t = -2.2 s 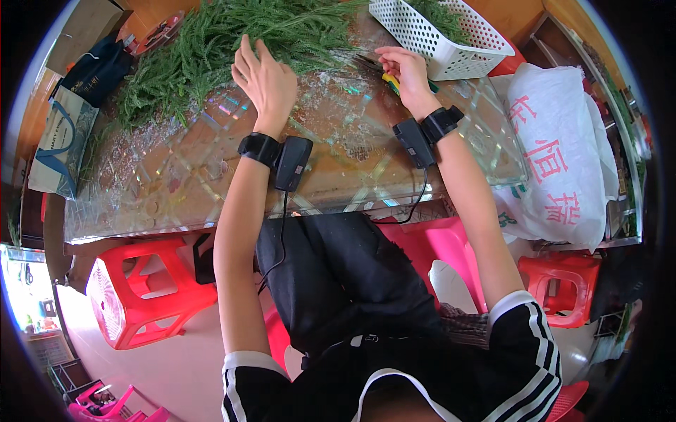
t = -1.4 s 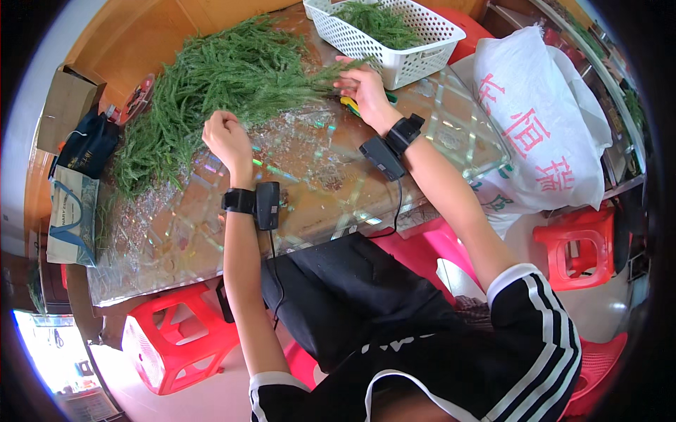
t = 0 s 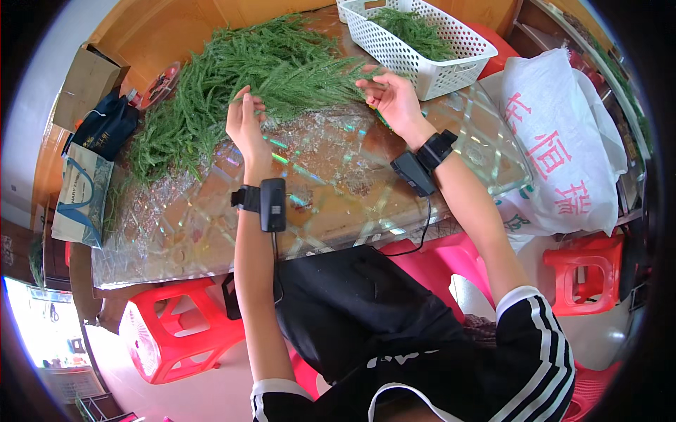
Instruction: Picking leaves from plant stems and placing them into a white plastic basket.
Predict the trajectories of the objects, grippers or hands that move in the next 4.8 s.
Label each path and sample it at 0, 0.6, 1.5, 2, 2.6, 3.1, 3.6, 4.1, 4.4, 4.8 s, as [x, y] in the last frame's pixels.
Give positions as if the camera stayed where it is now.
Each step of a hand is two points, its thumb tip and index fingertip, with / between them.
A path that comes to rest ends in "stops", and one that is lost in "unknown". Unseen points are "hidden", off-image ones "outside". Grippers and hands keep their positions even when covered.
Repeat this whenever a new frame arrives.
green leafy plant stem: [308, 80] [315, 82] [318, 104] [326, 129] [326, 128] [333, 113] [331, 115] [336, 121] [338, 124] [323, 115]
left hand: [245, 96]/[248, 86] [235, 101]/[240, 93] [241, 93]/[258, 89] [300, 94]/[321, 114] [321, 106]/[328, 113] [320, 111]/[319, 93] [304, 115]/[312, 104] [314, 121]/[324, 106] [314, 117]/[323, 106] [300, 112]/[307, 102]
right hand: [378, 75]/[367, 72] [374, 74]/[366, 73] [361, 82]/[352, 77] [341, 99]/[334, 97] [333, 101]/[335, 97] [340, 90]/[343, 89] [339, 89]/[337, 84] [340, 93]/[332, 83] [340, 93]/[333, 80] [328, 109]/[330, 79]

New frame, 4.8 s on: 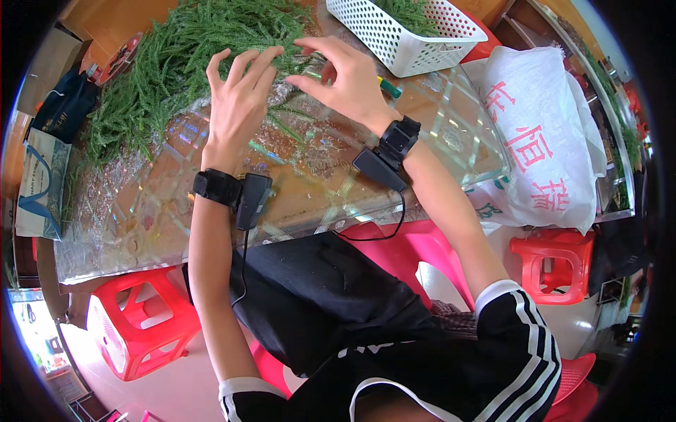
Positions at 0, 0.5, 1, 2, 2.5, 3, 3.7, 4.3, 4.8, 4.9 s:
green leafy plant stem: [287, 87] [292, 87] [292, 90] [286, 97] [286, 95] [287, 98] [291, 102] [301, 101] stops
left hand: [261, 83]/[270, 71] [271, 86]/[279, 75] [272, 85]/[279, 78] [266, 85]/[267, 84] [274, 86]/[275, 86] [269, 88]/[272, 85] [265, 89]/[276, 79] [281, 97]/[304, 72] [284, 97]/[290, 83] [289, 97]/[290, 86]
right hand: [294, 80]/[298, 46] [300, 76]/[296, 56] [304, 71]/[299, 53] [297, 89]/[287, 70] [302, 84]/[293, 61] [299, 91]/[292, 76] [302, 88]/[292, 95] [306, 83]/[296, 80] [304, 89]/[298, 81] [306, 89]/[300, 81]

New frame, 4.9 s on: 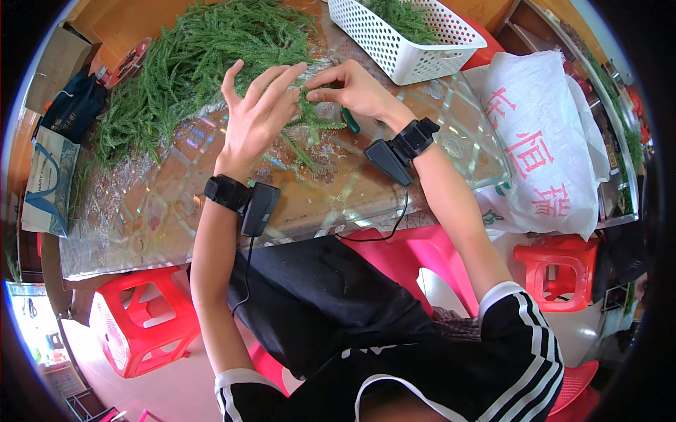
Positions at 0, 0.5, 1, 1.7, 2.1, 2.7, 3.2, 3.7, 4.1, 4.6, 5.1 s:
green leafy plant stem: [304, 108] [291, 85] [292, 81] [290, 83] [288, 102] [298, 112] [299, 112] [286, 86] [287, 81] [288, 77] [285, 85]
left hand: [291, 107]/[292, 96] [289, 81]/[285, 92] [295, 84]/[284, 77] [279, 89]/[279, 83] [261, 94]/[271, 84] [281, 106]/[304, 84] [284, 105]/[290, 91] [281, 86]/[283, 93] [283, 81]/[284, 86] [287, 88]/[283, 90] [282, 84]/[272, 79]
right hand: [308, 98]/[303, 90] [303, 94]/[299, 86] [306, 85]/[309, 76] [305, 80]/[301, 67] [299, 90]/[292, 93] [304, 95]/[296, 95] [304, 103]/[295, 97] [303, 93]/[296, 84] [303, 87]/[298, 76] [304, 79]/[299, 64] [301, 79]/[292, 71]

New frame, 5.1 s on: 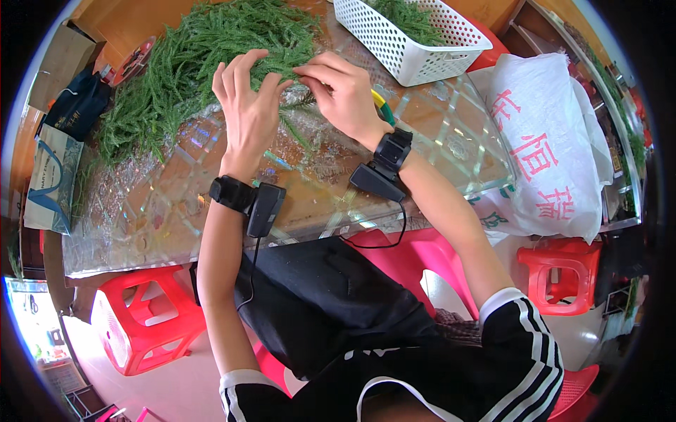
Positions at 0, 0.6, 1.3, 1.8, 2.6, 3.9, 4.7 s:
green leafy plant stem: [290, 84] [294, 102] [290, 98] [294, 106] [308, 129] [314, 114] [295, 106]
left hand: [288, 84]/[278, 79] [285, 92]/[278, 87] [274, 97]/[290, 75] [270, 96]/[282, 82] [291, 108]/[317, 93] [294, 106]/[311, 95] [287, 91]/[282, 88]
right hand: [307, 79]/[298, 71] [303, 92]/[295, 93] [301, 91]/[300, 86] [300, 97]/[298, 90] [313, 110]/[312, 112] [317, 106]/[307, 102] [299, 87]/[292, 86]

